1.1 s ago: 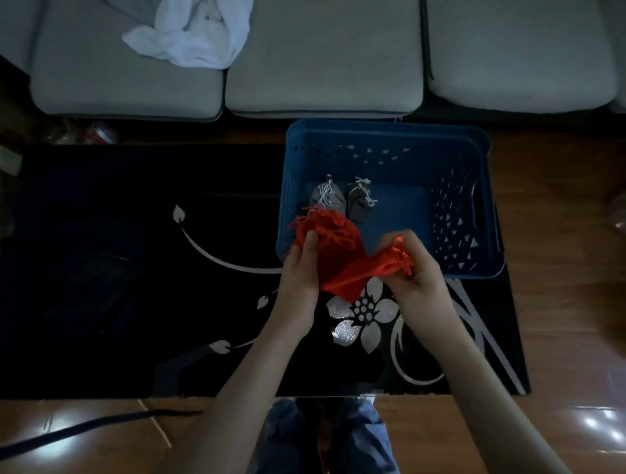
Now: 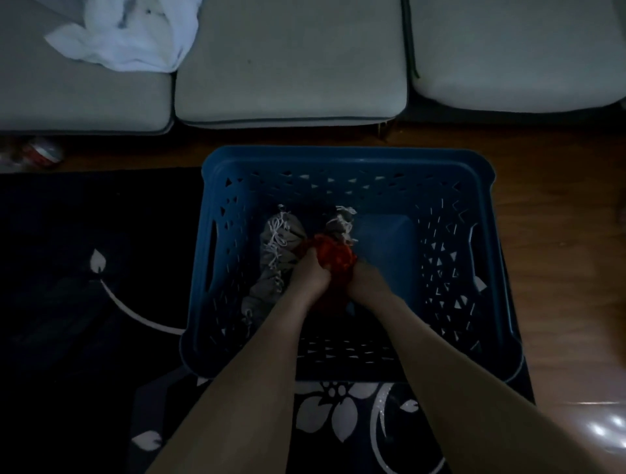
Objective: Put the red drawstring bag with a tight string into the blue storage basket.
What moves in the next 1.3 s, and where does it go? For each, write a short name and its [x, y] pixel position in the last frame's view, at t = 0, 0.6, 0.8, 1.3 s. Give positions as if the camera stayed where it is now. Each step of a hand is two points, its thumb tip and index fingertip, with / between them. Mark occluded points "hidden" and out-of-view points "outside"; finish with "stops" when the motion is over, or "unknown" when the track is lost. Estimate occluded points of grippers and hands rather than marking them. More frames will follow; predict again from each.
red drawstring bag: [335, 266] [337, 280] [336, 286] [396, 262]
left hand: [332, 259]/[324, 250] [326, 265]/[322, 269] [329, 278]/[325, 276] [383, 261]/[394, 254]
right hand: [343, 277]/[346, 270] [349, 284]/[353, 276] [344, 302]/[338, 278] [406, 278]/[403, 266]

